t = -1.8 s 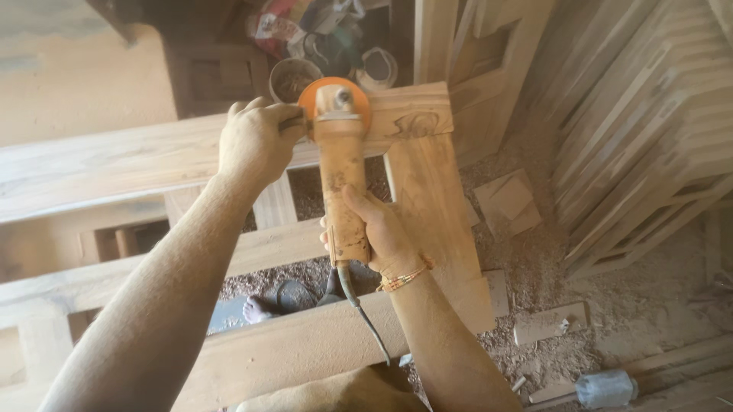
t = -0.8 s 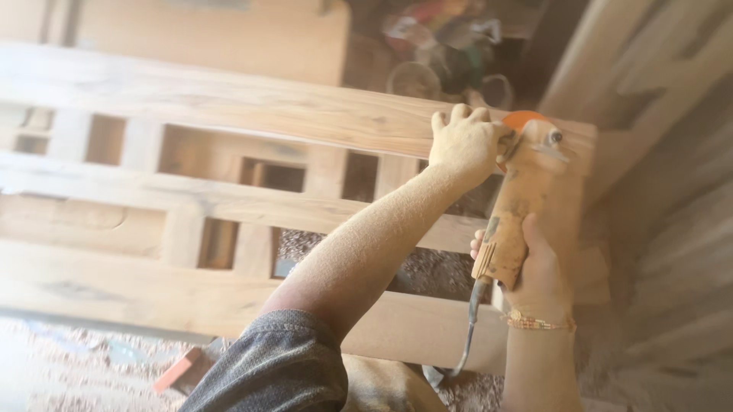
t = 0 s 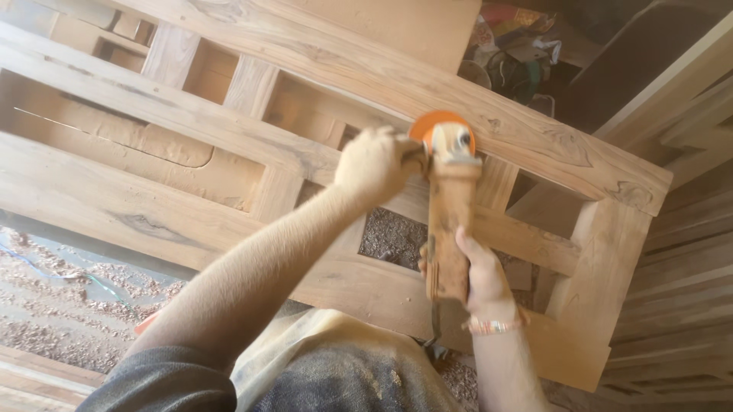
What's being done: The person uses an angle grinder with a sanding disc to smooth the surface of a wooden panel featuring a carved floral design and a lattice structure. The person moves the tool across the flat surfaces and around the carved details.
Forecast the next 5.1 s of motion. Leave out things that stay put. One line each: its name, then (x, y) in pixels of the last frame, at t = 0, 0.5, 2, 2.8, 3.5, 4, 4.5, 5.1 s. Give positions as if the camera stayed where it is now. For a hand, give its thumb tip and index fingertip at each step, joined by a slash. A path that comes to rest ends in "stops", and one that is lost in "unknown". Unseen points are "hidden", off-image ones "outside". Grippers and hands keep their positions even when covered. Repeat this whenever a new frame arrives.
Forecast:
angle grinder with orange sanding disc: (451, 200) (439, 239) (504, 231) (499, 272) (518, 242) (458, 248) (576, 302) (581, 383)
left hand: (416, 162)/(417, 161) (406, 212)/(404, 211) (474, 182)/(472, 178) (468, 238)/(468, 227) (487, 196)/(489, 192) (428, 221)/(429, 205) (548, 256)/(559, 246) (557, 342)/(562, 327)
right hand: (462, 229)/(434, 233) (456, 277)/(431, 265) (512, 254)/(484, 251) (508, 308)/(477, 297) (525, 268)/(493, 266) (470, 287)/(446, 273) (573, 330)/(539, 320) (585, 410)/(540, 399)

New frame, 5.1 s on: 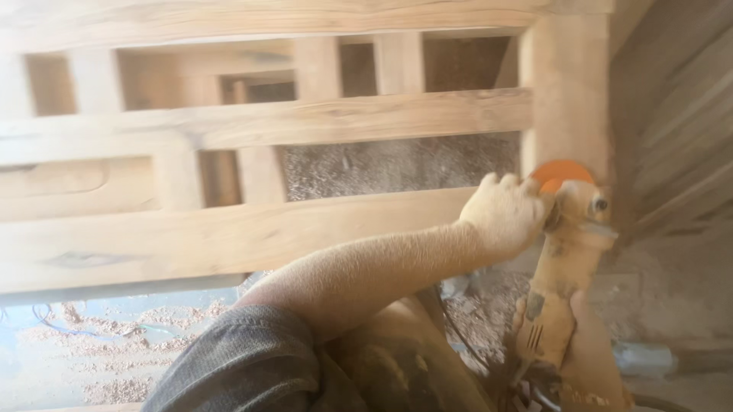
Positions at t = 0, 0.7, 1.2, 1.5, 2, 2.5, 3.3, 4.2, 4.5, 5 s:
angle grinder with orange sanding disc: (567, 263) (251, 237) (417, 232) (546, 232) (543, 275) (261, 262) (368, 240) (311, 222) (108, 224) (106, 207)
left hand: (523, 228)/(528, 211) (197, 235)/(199, 230) (362, 200)/(380, 194) (508, 196)/(514, 186) (496, 250)/(498, 221) (191, 247)/(214, 247) (299, 224)/(322, 210) (242, 214)/(244, 185) (43, 218)/(59, 216) (45, 193)/(59, 188)
right hand: (582, 290)/(535, 292) (270, 266)/(259, 251) (431, 255)/(405, 261) (557, 260)/(520, 268) (571, 297)/(528, 297) (281, 285)/(279, 289) (396, 269)/(373, 277) (348, 237)/(335, 251) (131, 239)/(143, 244) (131, 223)/(141, 240)

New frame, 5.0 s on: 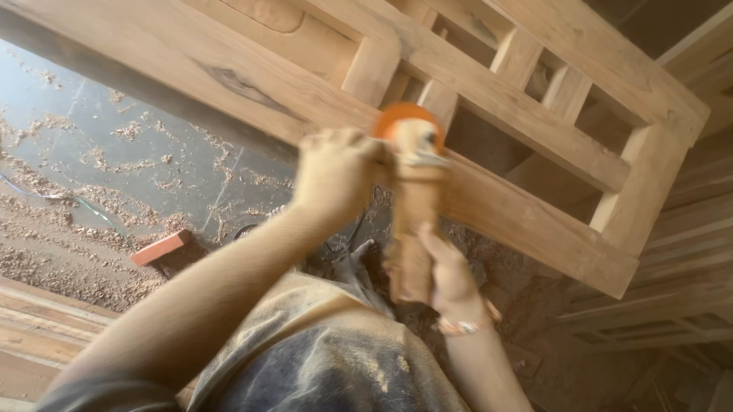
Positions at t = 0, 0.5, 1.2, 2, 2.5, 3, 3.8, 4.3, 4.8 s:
angle grinder with orange sanding disc: (416, 203) (551, 274) (311, 140) (428, 223) (465, 236) (277, 143) (564, 301) (572, 318) (508, 288)
left hand: (377, 164)/(384, 164) (537, 235)/(540, 223) (258, 103)/(261, 96) (389, 194)/(397, 187) (434, 205)/(438, 194) (209, 99)/(221, 100) (546, 275)/(550, 247) (562, 284)/(569, 278) (490, 257)/(489, 246)
right hand: (428, 226)/(400, 235) (566, 292)/(525, 286) (323, 156)/(304, 181) (451, 252)/(421, 267) (479, 258)/(445, 262) (282, 155)/(268, 175) (570, 323)/(533, 320) (568, 336)/(538, 334) (530, 314)/(488, 283)

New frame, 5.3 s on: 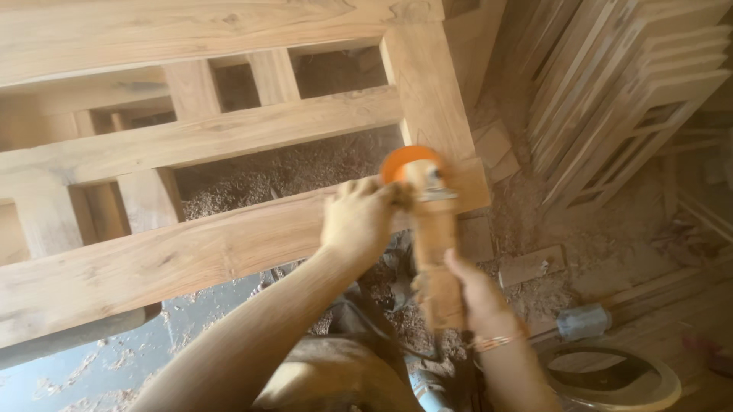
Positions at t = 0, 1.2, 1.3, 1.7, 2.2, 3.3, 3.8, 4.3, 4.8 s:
angle grinder with orange sanding disc: (433, 237) (246, 294) (254, 293) (427, 257) (570, 239) (560, 170) (460, 212) (314, 288) (286, 347)
left hand: (379, 212)/(393, 200) (179, 306)/(175, 288) (193, 302)/(189, 279) (387, 230)/(391, 225) (522, 183)/(517, 173) (351, 266)/(345, 259) (292, 311)/(263, 300) (258, 366)/(226, 360) (289, 394)/(275, 395)
right hand: (448, 250)/(422, 259) (252, 320)/(273, 326) (272, 317)/(265, 309) (445, 279)/(421, 280) (566, 263)/(536, 270) (580, 210)/(535, 193) (479, 255)/(461, 249) (332, 319)/(341, 306) (292, 363)/(310, 349)

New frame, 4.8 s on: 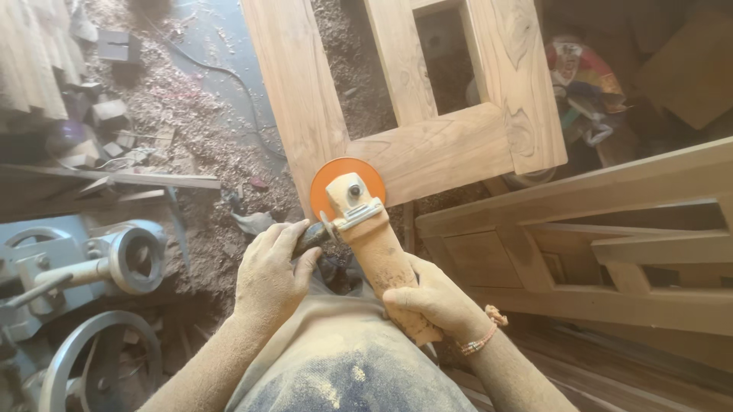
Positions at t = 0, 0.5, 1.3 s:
angle grinder with orange sanding disc: (376, 250) (518, 214) (326, 276)
left hand: (316, 249)/(303, 223) (458, 184)/(472, 158) (269, 262)/(269, 244)
right hand: (386, 294)/(376, 274) (518, 245)/(494, 244) (328, 303)/(325, 289)

